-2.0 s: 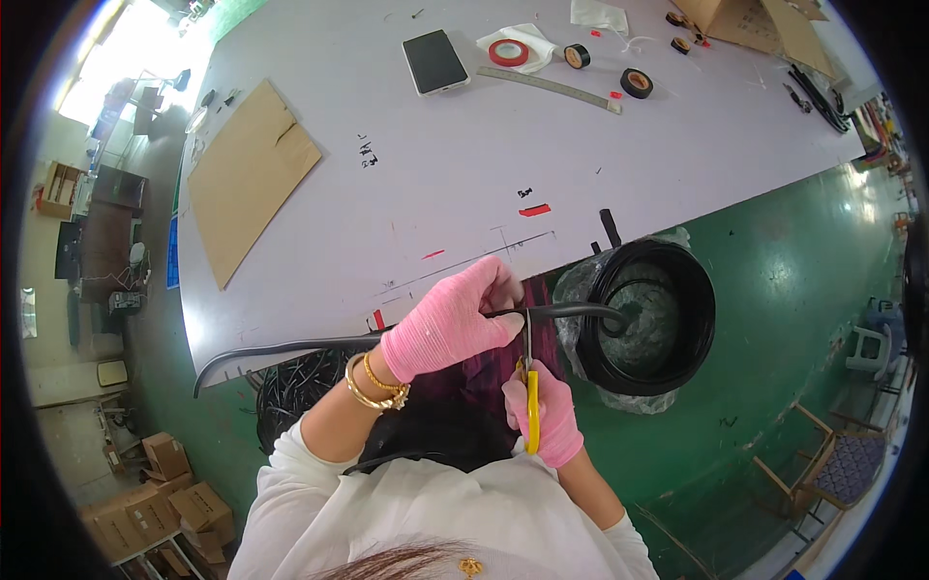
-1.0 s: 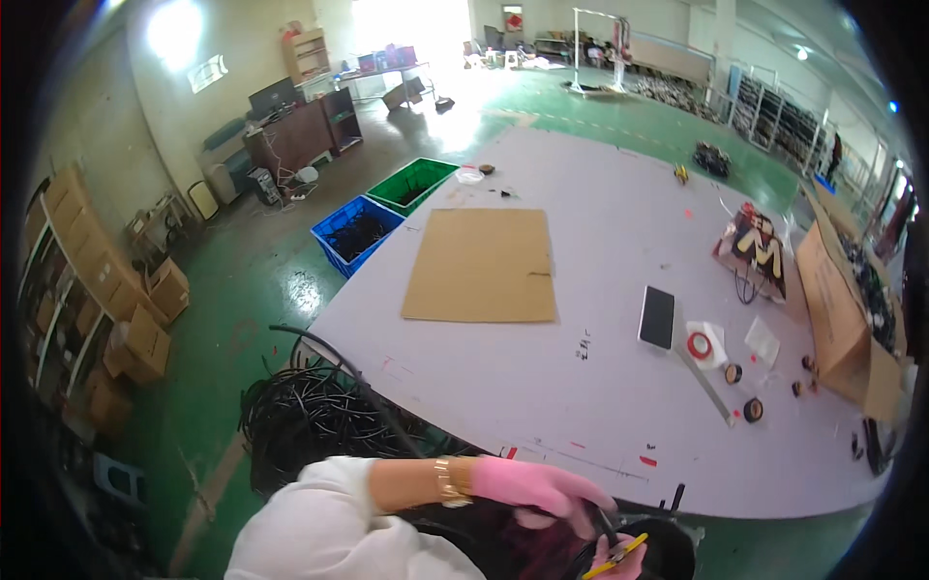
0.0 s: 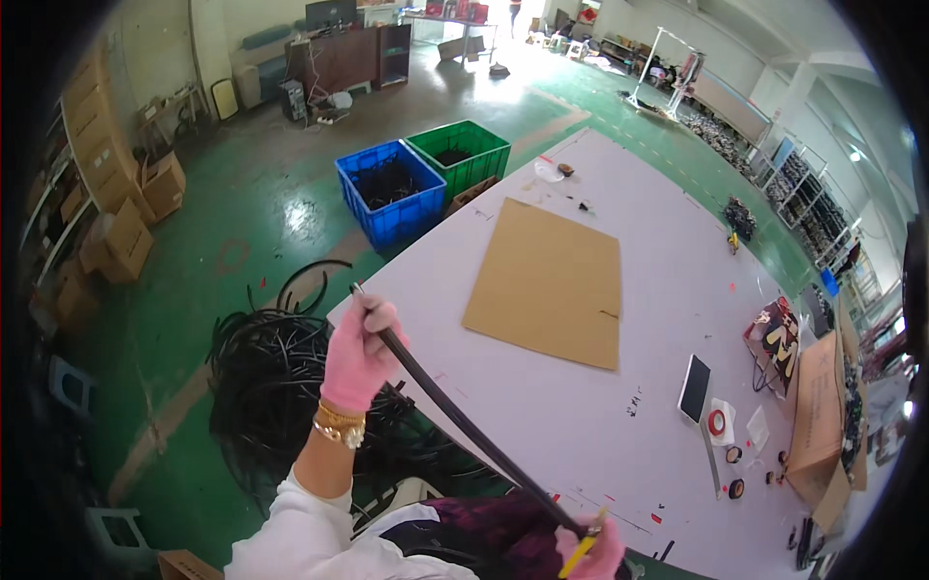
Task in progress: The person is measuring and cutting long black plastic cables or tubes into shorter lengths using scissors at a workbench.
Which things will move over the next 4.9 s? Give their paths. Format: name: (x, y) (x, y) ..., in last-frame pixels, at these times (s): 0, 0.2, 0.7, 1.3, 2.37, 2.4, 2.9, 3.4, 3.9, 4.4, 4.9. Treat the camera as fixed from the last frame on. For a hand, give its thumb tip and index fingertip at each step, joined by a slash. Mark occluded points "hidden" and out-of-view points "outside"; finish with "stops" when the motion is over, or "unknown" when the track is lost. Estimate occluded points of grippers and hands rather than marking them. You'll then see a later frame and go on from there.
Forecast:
yellow-handled scissors: (584, 545) (581, 499) (575, 471) (582, 431) (611, 441) (612, 441) (610, 443) (558, 441) (630, 576) (655, 541) (646, 535)
long coiled black tubing: (464, 423) (452, 408) (464, 404) (472, 382) (501, 393) (501, 393) (499, 394) (462, 388) (503, 488) (533, 485) (530, 486)
left hand: (357, 291)/(368, 310) (365, 292)/(376, 282) (437, 338)/(421, 342) (419, 315)/(403, 328) (415, 325)/(413, 327) (415, 325)/(413, 327) (414, 326)/(413, 327) (412, 313)/(388, 281) (373, 296)/(362, 268) (359, 281)/(354, 256) (357, 280)/(354, 256)
right hand: (574, 527)/(571, 529) (559, 494)/(582, 490) (556, 473)/(564, 463) (559, 438)/(564, 433) (587, 464)/(594, 446) (587, 463)/(594, 446) (589, 463)/(595, 447) (547, 445)/(558, 440) (615, 571)/(610, 570) (644, 549)/(654, 545) (645, 542)/(654, 542)

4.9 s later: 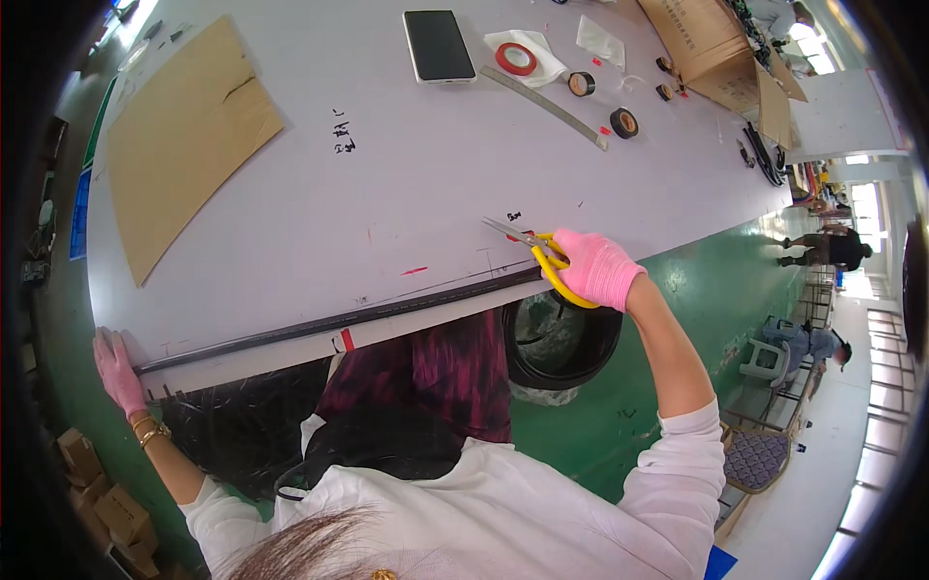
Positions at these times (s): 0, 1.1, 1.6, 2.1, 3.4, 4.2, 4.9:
yellow-handled scissors: (541, 252) (529, 243) (532, 253) (519, 381) (500, 396) (528, 376) (448, 362)
long coiled black tubing: (348, 319) (342, 300) (346, 304) (381, 328) (578, 336) (487, 346) (211, 357)
cut length of black tube: hidden hidden hidden hidden (327, 374) (189, 526) hidden
left hand: (113, 339)/(99, 329) (528, 275)/(517, 259) (528, 272)/(513, 265) (503, 313)/(498, 308) (519, 358)/(553, 343) (285, 475)/(293, 426) (97, 361)/(106, 351)
right hand: (547, 264)/(562, 253) (537, 253)/(551, 245) (542, 265)/(549, 249) (499, 381)/(504, 387) (477, 401)/(479, 405) (500, 385)/(509, 373) (416, 371)/(419, 349)

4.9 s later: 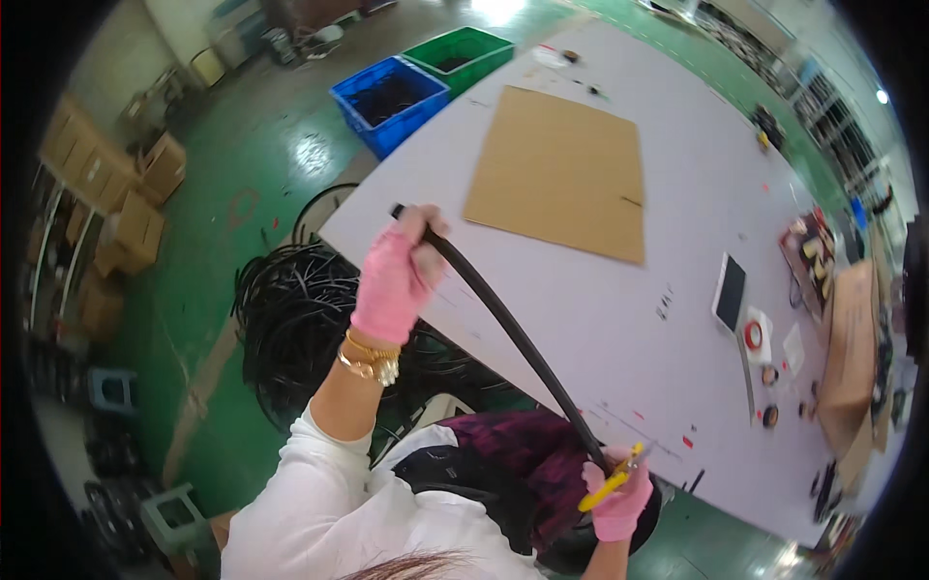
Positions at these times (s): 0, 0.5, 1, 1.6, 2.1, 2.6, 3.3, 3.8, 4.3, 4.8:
yellow-handled scissors: (617, 476) (621, 376) (604, 368) (638, 364) (636, 365) (633, 364) (637, 365) (619, 366) (620, 455) (690, 472)
long coiled black tubing: (520, 339) (484, 299) (471, 291) (490, 287) (488, 286) (485, 286) (488, 286) (481, 289) (497, 361) (558, 400)
left hand: (418, 214)/(440, 225) (419, 229)/(411, 224) (419, 219)/(402, 234) (423, 218)/(406, 235) (422, 218)/(403, 234) (421, 218)/(403, 233) (419, 215)/(401, 231) (418, 216)/(400, 231) (377, 210)/(367, 182) (363, 198)/(360, 173)
right hand: (591, 467)/(608, 456) (595, 381)/(603, 373) (573, 375)/(583, 373) (608, 381)/(619, 376) (607, 378)/(616, 366) (604, 376)/(614, 366) (608, 378)/(614, 373) (596, 373)/(601, 366) (599, 456)/(600, 448) (677, 477)/(685, 480)

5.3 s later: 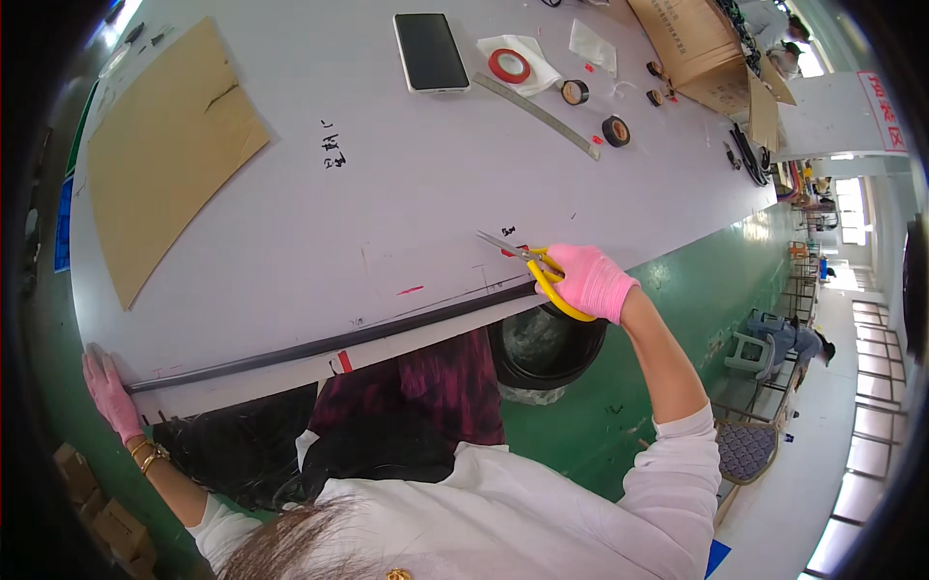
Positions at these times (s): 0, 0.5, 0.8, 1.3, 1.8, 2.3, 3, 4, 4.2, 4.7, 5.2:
yellow-handled scissors: (539, 265) (531, 262) (524, 257) (513, 256) (541, 274) (495, 391) (487, 398) (526, 376) (491, 399) (422, 431) (434, 453)
long coiled black tubing: (341, 341) (336, 339) (335, 347) (345, 349) (358, 352) (531, 342) (538, 347) (475, 353) (440, 376) (310, 469) (238, 415)
left hand: (103, 359)/(88, 344) (102, 358)/(87, 345) (248, 316)/(239, 285) (518, 282)/(502, 273) (519, 292)/(505, 284) (493, 356)/(492, 351) (488, 362)/(496, 344) (276, 435)/(276, 368) (324, 448)/(308, 392) (99, 472)/(114, 479) unknown
right hand: (540, 284)/(556, 271) (541, 273)/(552, 268) (531, 269)/(548, 265) (524, 266)/(535, 258) (542, 289)/(551, 275) (482, 388)/(476, 391) (476, 390)/(467, 398) (496, 374)/(513, 374) (496, 363)/(484, 381) (414, 440)/(434, 420) (407, 489)/(410, 455)

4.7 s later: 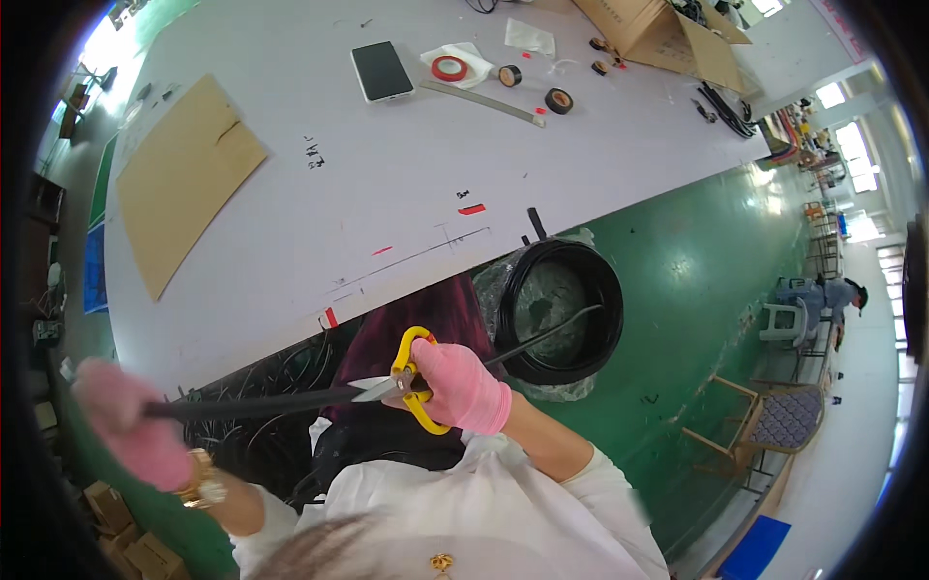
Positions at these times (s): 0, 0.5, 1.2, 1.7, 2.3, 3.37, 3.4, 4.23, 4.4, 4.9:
yellow-handled scissors: (404, 381) (398, 381) (312, 255) (330, 208) (329, 205) (323, 221) (325, 223) (529, 238) (512, 232) (505, 232)
long coiled black tubing: (290, 402) (249, 392) (221, 341) (213, 310) (209, 306) (210, 318) (210, 318) (335, 316) stops
right hand: (399, 395)/(411, 367) (376, 422)/(376, 384) (314, 286)/(314, 274) (330, 236)/(328, 223) (326, 234)/(333, 230) (325, 249)/(325, 238) (325, 250)/(325, 240) (518, 255)/(531, 252) (506, 249)/(521, 237) (509, 245)/(528, 235)

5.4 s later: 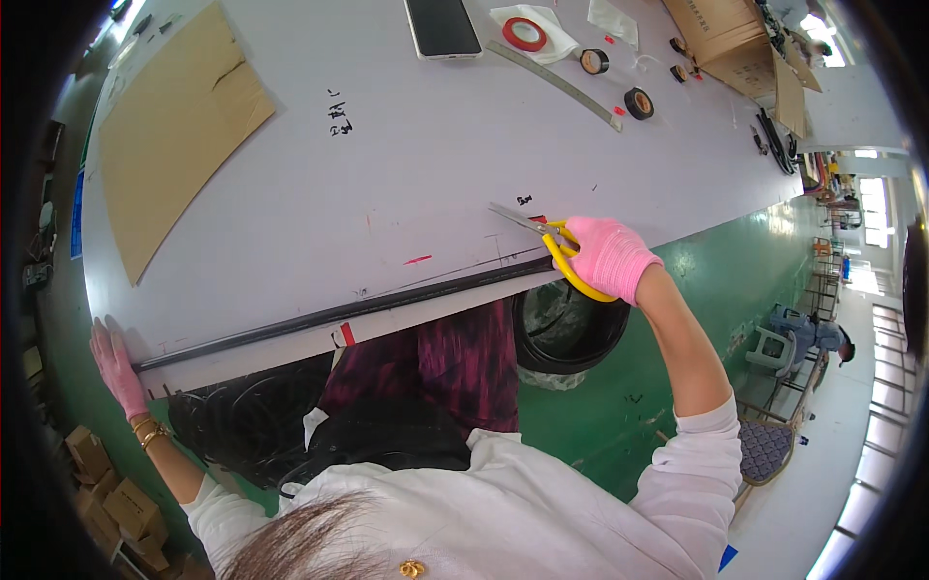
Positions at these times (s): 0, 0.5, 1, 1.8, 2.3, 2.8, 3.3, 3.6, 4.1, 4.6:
yellow-handled scissors: (553, 239) (548, 239) (538, 230) (560, 252) (504, 397) (495, 396) (495, 403) (496, 407) (527, 386) (424, 430)
long coiled black tubing: (348, 310) (354, 308) (337, 285) (356, 288) (396, 343) (387, 348) (555, 341) (566, 355) (471, 358) (314, 430)
cut length of black tube: hidden hidden hidden hidden hidden hidden (292, 353) (298, 367) (197, 493) hidden
right hand: (560, 253)/(578, 245) (561, 249)/(574, 246) (555, 245)/(567, 239) (563, 262)/(569, 251) (480, 399)/(480, 393) (468, 403)/(472, 398) (492, 390)/(472, 408) (470, 423)/(480, 425) (486, 387)/(510, 374) (383, 434)/(400, 423)

